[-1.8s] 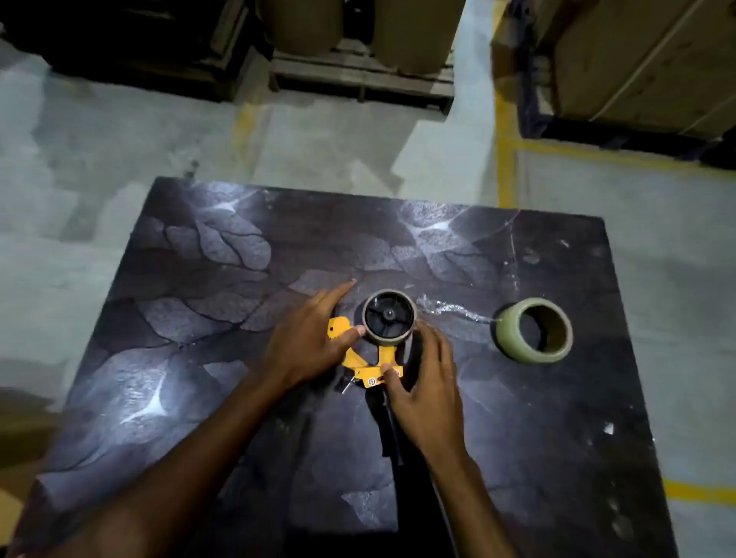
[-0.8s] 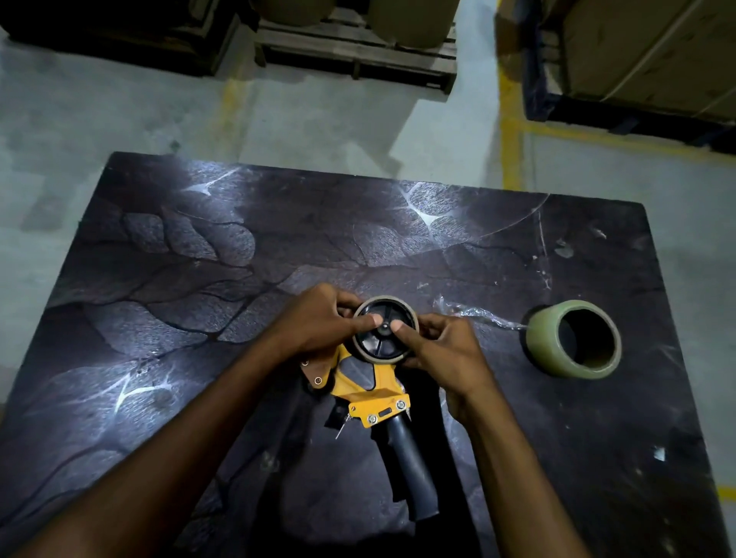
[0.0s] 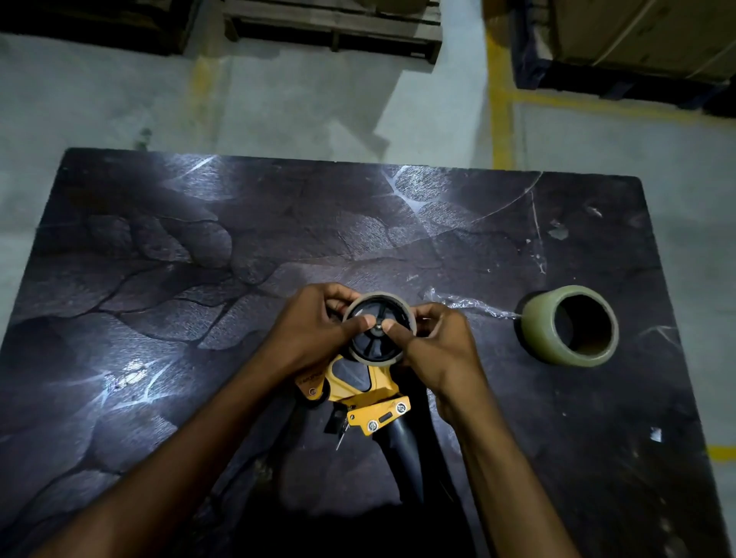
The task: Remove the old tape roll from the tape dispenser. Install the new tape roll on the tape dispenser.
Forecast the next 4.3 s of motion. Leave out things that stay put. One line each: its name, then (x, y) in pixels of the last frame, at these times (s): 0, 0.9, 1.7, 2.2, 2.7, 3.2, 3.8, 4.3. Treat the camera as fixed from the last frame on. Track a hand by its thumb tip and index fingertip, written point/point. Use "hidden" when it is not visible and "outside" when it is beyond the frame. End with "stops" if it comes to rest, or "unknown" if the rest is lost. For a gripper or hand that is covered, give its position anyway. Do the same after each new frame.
yellow and black tape dispenser: (370, 402) (375, 404) (386, 401) (385, 398) (378, 395) (367, 393) (346, 373) (349, 373)
nearly empty old tape roll: (378, 328) (383, 330) (391, 335) (475, 376) (497, 400) stops
full yellowish tape roll: (570, 327) (570, 327) (570, 327) (570, 327) (570, 327) (562, 315) (525, 263) (373, 287)
left hand: (367, 319)/(360, 305) (375, 319)/(366, 300) (382, 321)/(372, 294) (371, 324)/(373, 296) (365, 324)/(370, 291) (359, 321)/(367, 286) (352, 283)/(355, 260) (307, 269)/(328, 259)
right hand: (375, 321)/(393, 321) (384, 321)/(403, 314) (413, 306)/(415, 310) (514, 350)/(493, 350) (521, 374)/(512, 370) (591, 327)/(599, 316) (561, 264)/(555, 241) (406, 263)/(385, 243)

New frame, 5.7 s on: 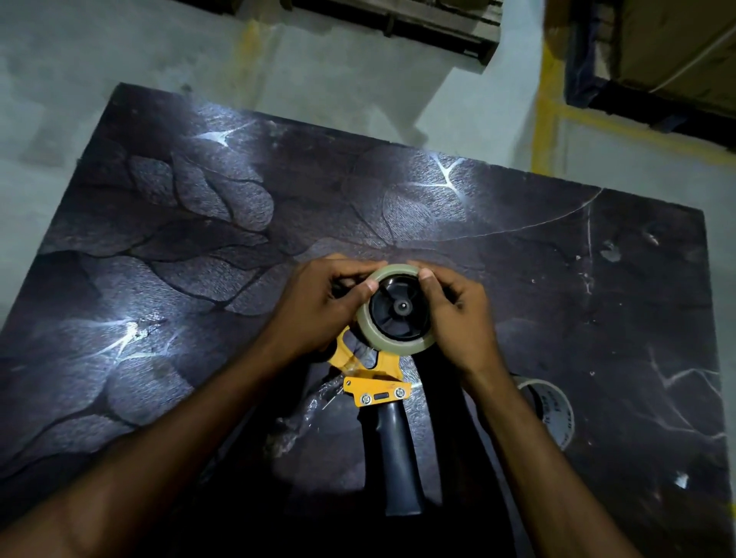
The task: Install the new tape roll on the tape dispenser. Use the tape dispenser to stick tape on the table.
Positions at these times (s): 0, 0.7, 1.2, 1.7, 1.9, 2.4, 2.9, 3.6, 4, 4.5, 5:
yellow and black tape dispenser: (375, 380) (373, 380) (370, 379) (372, 333) (371, 313) (371, 310) (368, 308) (399, 313) (396, 316) (394, 314) (376, 361)
full yellowish tape roll: (399, 308) (401, 310) (400, 308) (408, 276) (411, 263) (411, 264) (408, 263) (438, 252) (436, 258) (432, 249) (402, 284)
left hand: (372, 282)/(384, 259) (343, 413)/(341, 289) (333, 398)/(333, 286) (336, 322)/(326, 245) (336, 302)/(312, 230) (337, 309)/(315, 240) (314, 308)/(308, 299) (219, 250)/(221, 243) (220, 261)/(236, 210) (300, 285)/(302, 280) (271, 325)/(295, 298)
right hand: (423, 272)/(407, 265) (397, 322)/(438, 273) (393, 336)/(440, 287) (397, 296)/(451, 254) (402, 282)/(460, 245) (367, 345)/(377, 362) (342, 352)/(344, 355) (383, 352)/(394, 369) (377, 351)/(387, 367) (374, 355)/(381, 358) (363, 406)/(372, 414)

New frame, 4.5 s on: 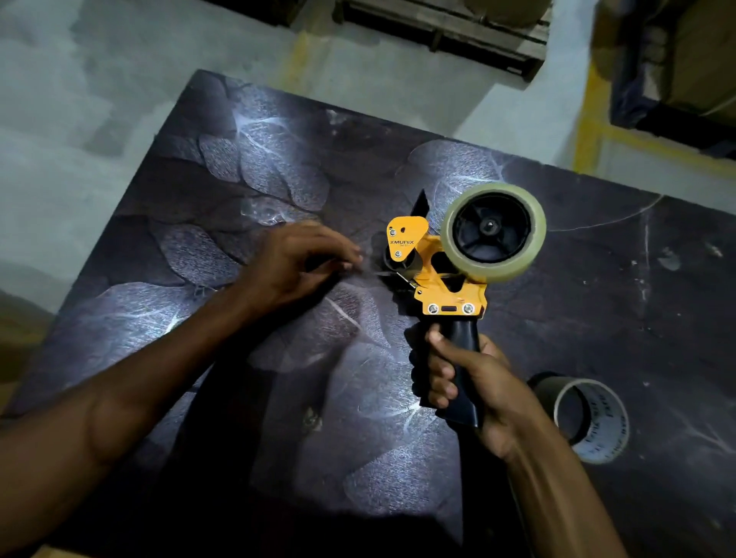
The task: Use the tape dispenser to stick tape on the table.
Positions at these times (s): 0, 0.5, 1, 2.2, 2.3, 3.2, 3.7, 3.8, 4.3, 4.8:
yellow and black tape dispenser: (446, 295) (424, 341) (451, 426) outside outside outside outside outside outside outside
full yellowish tape roll: (492, 231) (457, 265) (454, 347) outside outside outside outside outside outside outside
left hand: (351, 262)/(354, 259) (322, 298)/(345, 275) (333, 330)/(358, 298) (414, 519)/(442, 435) (424, 545)/(451, 459) outside outside stops
right hand: (423, 334)/(430, 337) (408, 385)/(418, 392) (433, 473)/(450, 480) outside outside outside outside outside outside outside

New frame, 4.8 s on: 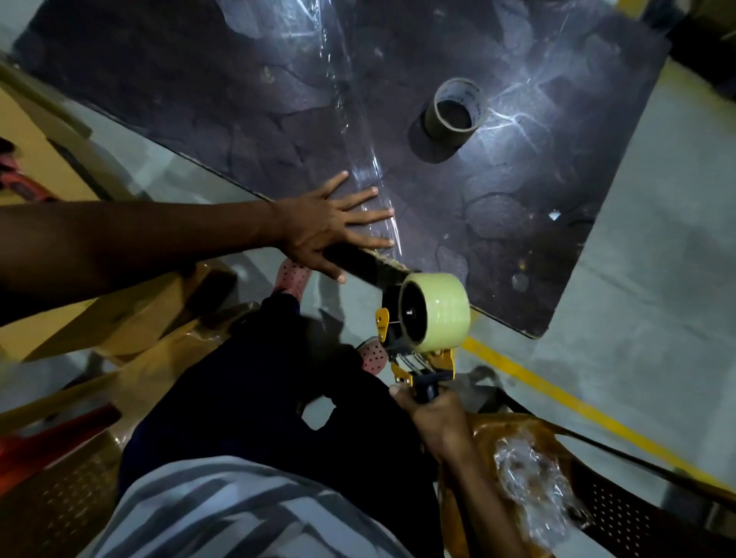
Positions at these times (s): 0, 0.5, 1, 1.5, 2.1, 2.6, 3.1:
yellow and black tape dispenser: (420, 362) (420, 355) (420, 358) (424, 401) (503, 298) (497, 187) (495, 185)
full yellowish tape roll: (434, 312) (444, 301) (440, 307) (452, 359) (579, 257) (544, 175) (544, 168)
left hand: (347, 277)/(392, 235) (345, 283)/(393, 233) (345, 284)/(394, 234) (344, 286)/(390, 236) (352, 279)/(394, 228) (363, 272)/(397, 224) (388, 251)/(407, 199)
right hand: (386, 386)/(399, 397) (388, 375)/(419, 409) (386, 380)/(404, 402) (389, 420)/(403, 414) (502, 319)/(456, 332) (515, 204)/(472, 212) (497, 208)/(510, 218)

